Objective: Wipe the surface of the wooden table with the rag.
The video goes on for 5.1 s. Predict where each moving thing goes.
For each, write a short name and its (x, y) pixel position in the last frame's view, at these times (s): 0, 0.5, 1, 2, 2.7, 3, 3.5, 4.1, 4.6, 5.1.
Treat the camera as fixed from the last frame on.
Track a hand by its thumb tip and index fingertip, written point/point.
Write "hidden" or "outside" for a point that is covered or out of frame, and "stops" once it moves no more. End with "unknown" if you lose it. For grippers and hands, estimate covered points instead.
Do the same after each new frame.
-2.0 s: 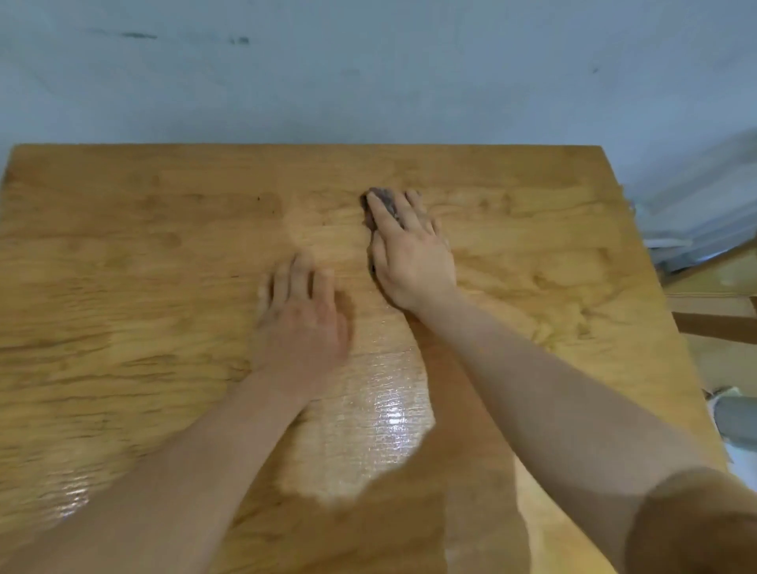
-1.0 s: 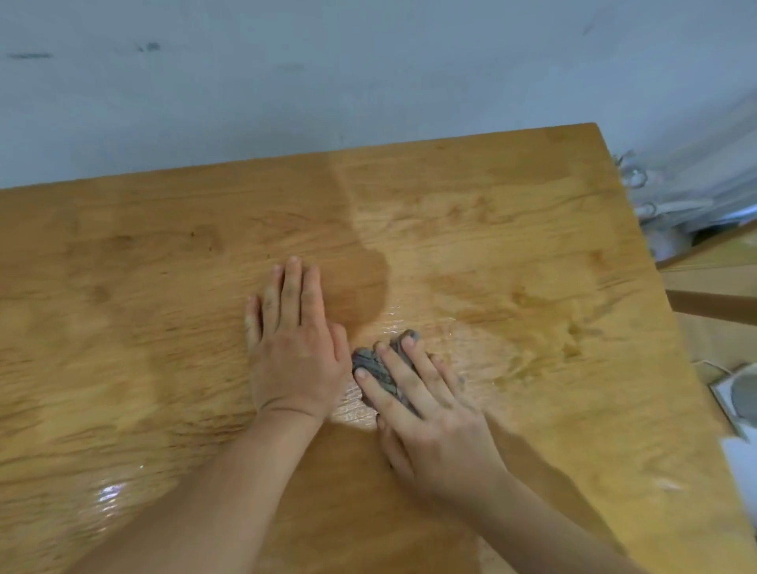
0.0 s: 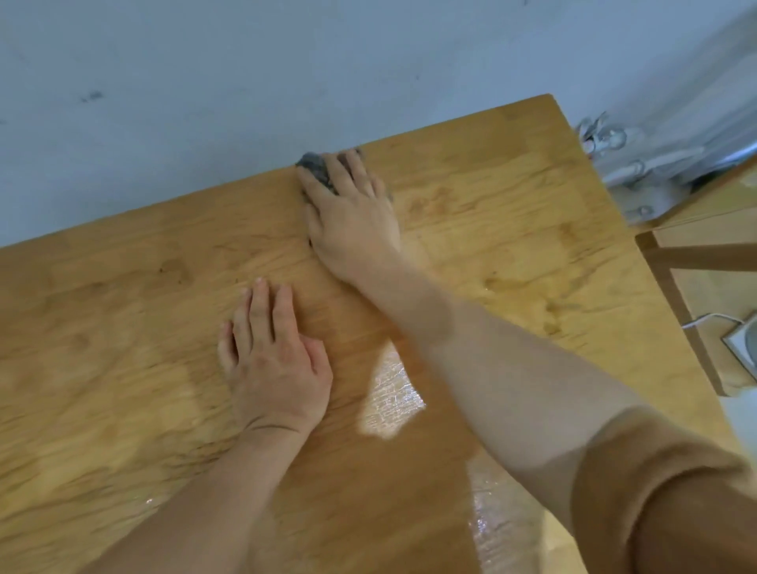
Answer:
gray striped rag: (323, 174) (364, 335) (432, 353) (556, 251) (383, 293) (538, 281) (603, 424) (629, 369) (527, 361) (457, 330)
left hand: (298, 335)/(277, 289) (300, 338)/(280, 293) (384, 409)/(366, 353) (373, 411)/(366, 361) (373, 417)/(369, 366) (369, 415)/(372, 392) (371, 444)/(383, 445) (460, 434)/(462, 414) (462, 386)/(452, 368) (398, 307)/(367, 264)
right hand: (314, 205)/(306, 173) (370, 382)/(352, 340) (417, 391)/(417, 345) (523, 280)/(536, 241) (388, 326)/(374, 287) (522, 320)/(523, 267) (590, 468)/(590, 414) (619, 404)/(611, 356) (531, 404)/(509, 363) (469, 353)/(447, 313)

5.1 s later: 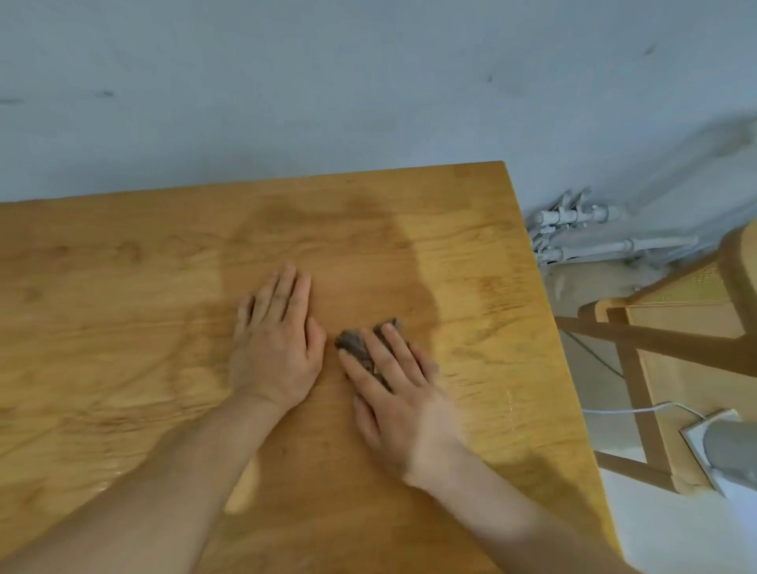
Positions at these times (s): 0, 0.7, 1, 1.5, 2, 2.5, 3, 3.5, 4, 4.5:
gray striped rag: (363, 350) (319, 238) (389, 169) (421, 176) (450, 177) (468, 183) (471, 280) (512, 279) (448, 354) (425, 337)
left hand: (313, 318)/(301, 276) (313, 318)/(303, 278) (311, 316)/(304, 279) (309, 314)/(303, 277) (332, 306)/(314, 266) (376, 308)/(354, 270) stops
right hand: (368, 374)/(358, 333) (326, 263)/(310, 240) (378, 195)/(381, 166) (404, 206)/(408, 176) (440, 204)/(443, 172) (456, 209)/(456, 178) (464, 306)/(459, 270) (494, 303)/(502, 266) (452, 391)/(434, 351) (435, 376)/(411, 341)

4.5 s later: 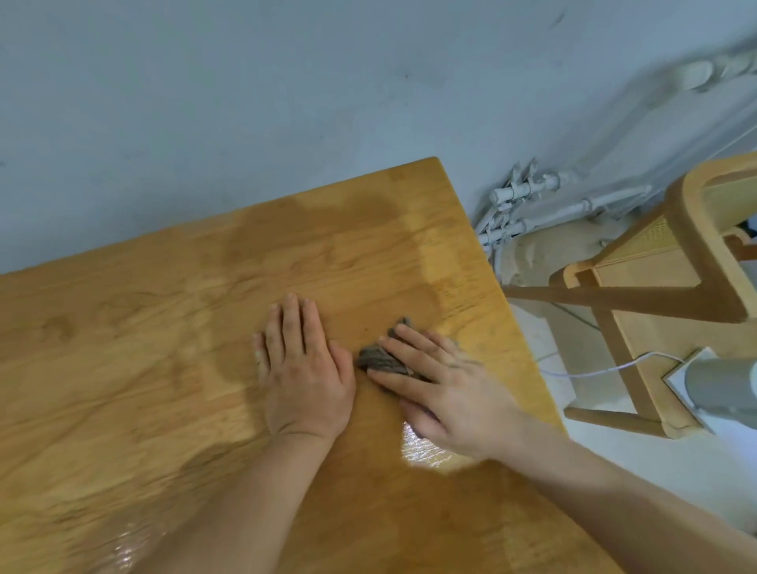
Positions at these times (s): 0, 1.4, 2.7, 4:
gray striped rag: (386, 357) (493, 389) (613, 535) (437, 150)
left hand: (332, 343)/(303, 305) (331, 499)/(346, 439) (469, 567)/(459, 485) (424, 322)/(416, 285)
right hand: (402, 395)/(372, 364) (492, 418)/(512, 370) (594, 548)/(626, 509) (438, 157)/(438, 164)

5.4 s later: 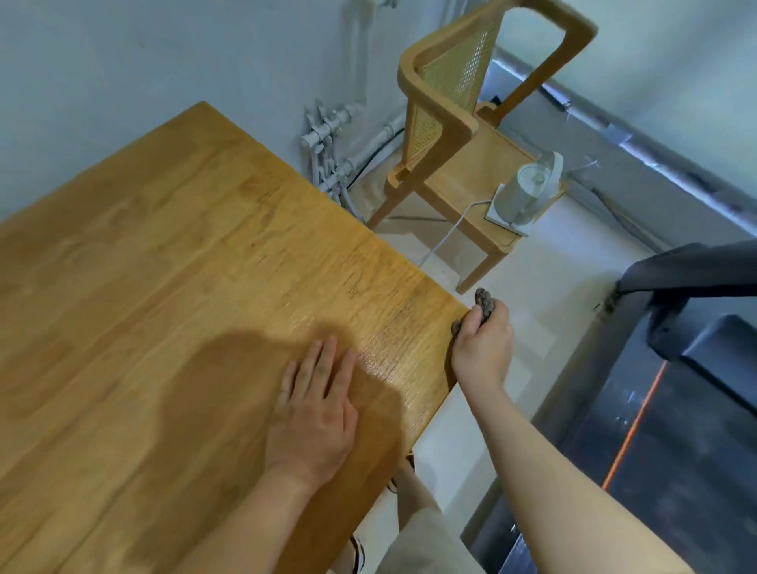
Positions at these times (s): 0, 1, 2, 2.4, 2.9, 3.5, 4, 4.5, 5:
gray striped rag: (481, 305) (400, 457) (377, 492) outside outside outside outside outside outside
left hand: (348, 397)/(348, 351) (324, 460)/(329, 403) outside/(282, 508) outside outside outside outside outside outside
right hand: (479, 307)/(483, 303) (382, 455)/(424, 444) (359, 497)/(398, 482) outside outside outside outside outside outside

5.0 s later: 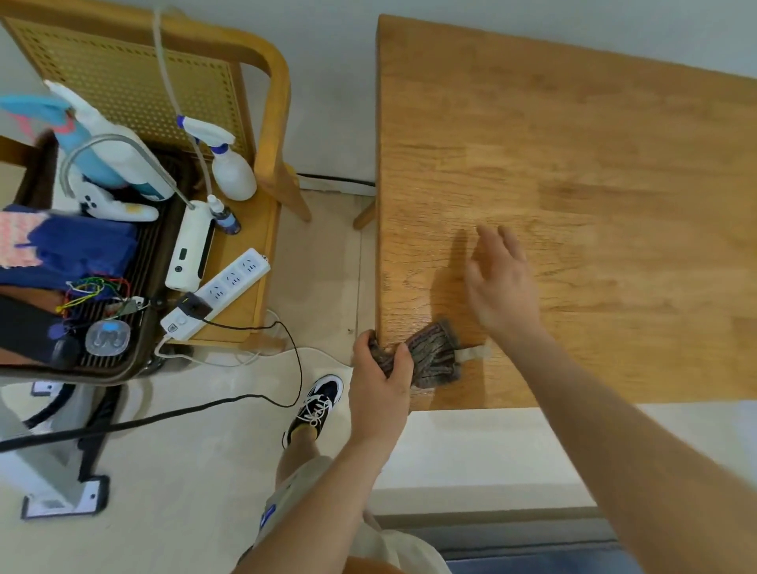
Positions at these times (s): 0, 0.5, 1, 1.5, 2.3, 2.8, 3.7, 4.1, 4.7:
gray striped rag: (421, 357) (423, 275) (421, 136) (417, 45) (482, 83) (458, 66) (370, 37) (530, 45) (456, 47)
left hand: (405, 346)/(383, 332) (411, 249)/(391, 235) (406, 105)/(375, 111) (401, 9)/(385, 27) (467, 43)/(454, 44) (442, 85)/(437, 82) (446, 104)/(430, 90) (448, 104)/(431, 89) (452, 103)/(432, 86)
right hand: (474, 264)/(479, 232) (474, 229)/(475, 199) (470, 135)/(481, 110) (470, 135)/(479, 115) (484, 124)/(483, 124) (477, 61)/(472, 49) (366, 13)/(378, 23) (533, 27)/(545, 46) (467, 29)/(467, 33)

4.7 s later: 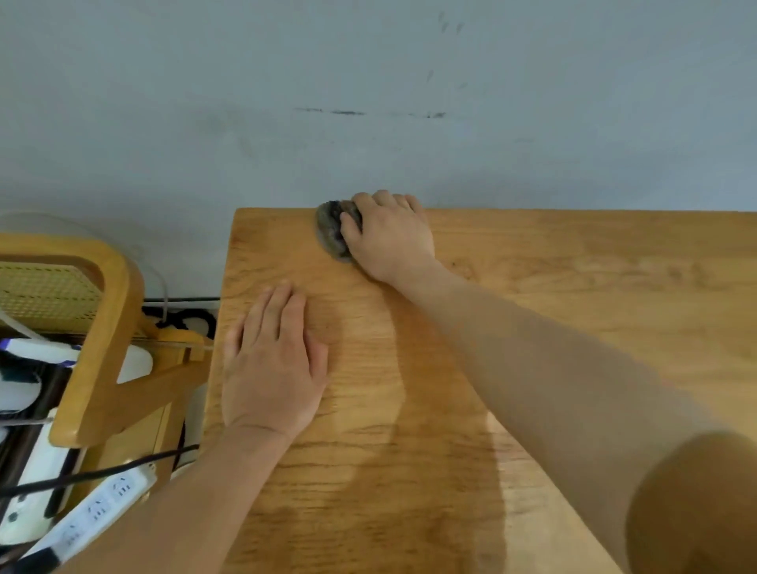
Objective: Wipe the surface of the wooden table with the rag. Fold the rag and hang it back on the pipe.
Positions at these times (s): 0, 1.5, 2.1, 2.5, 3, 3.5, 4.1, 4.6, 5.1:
gray striped rag: (338, 230) outside outside outside outside hidden hidden hidden hidden
left hand: (311, 331)/(297, 295) outside/(726, 294) outside outside outside unknown
right hand: (344, 214)/(354, 208) outside outside outside outside unknown

